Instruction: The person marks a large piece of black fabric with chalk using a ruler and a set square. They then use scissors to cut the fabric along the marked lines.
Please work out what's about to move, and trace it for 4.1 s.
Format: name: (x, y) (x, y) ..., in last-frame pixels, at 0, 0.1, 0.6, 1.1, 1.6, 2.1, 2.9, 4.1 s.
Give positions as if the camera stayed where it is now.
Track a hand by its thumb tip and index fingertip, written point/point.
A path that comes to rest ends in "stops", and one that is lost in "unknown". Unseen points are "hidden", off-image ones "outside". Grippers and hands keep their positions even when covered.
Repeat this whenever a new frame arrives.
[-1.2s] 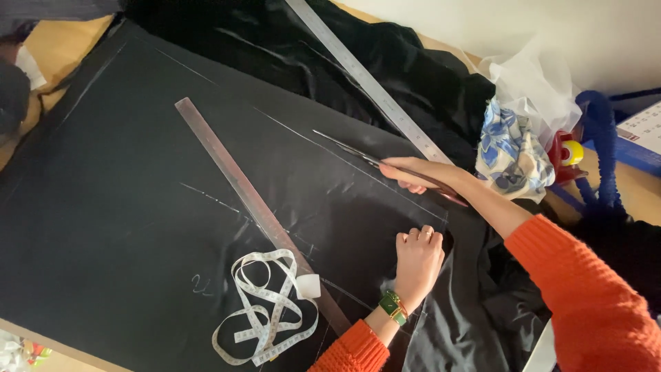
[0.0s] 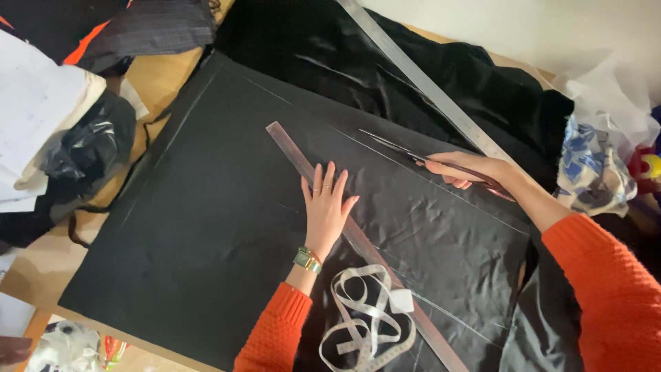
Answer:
scissors with dark red handles: (434, 163) (422, 157) (401, 142) (373, 128) (347, 113) (326, 103) (292, 86) (254, 67)
left hand: (356, 195)/(345, 171) (355, 194)/(340, 170) (352, 189)/(339, 168) (350, 190)/(336, 166) (348, 188)/(333, 165) (345, 189)/(331, 166) stops
right hand: (422, 164)/(416, 169) (414, 160)/(411, 163) (387, 141)/(404, 155) (362, 128)/(381, 143) (338, 115)/(354, 128) (319, 105)/(333, 118) (278, 82)/(293, 103) (238, 66)/(263, 86)

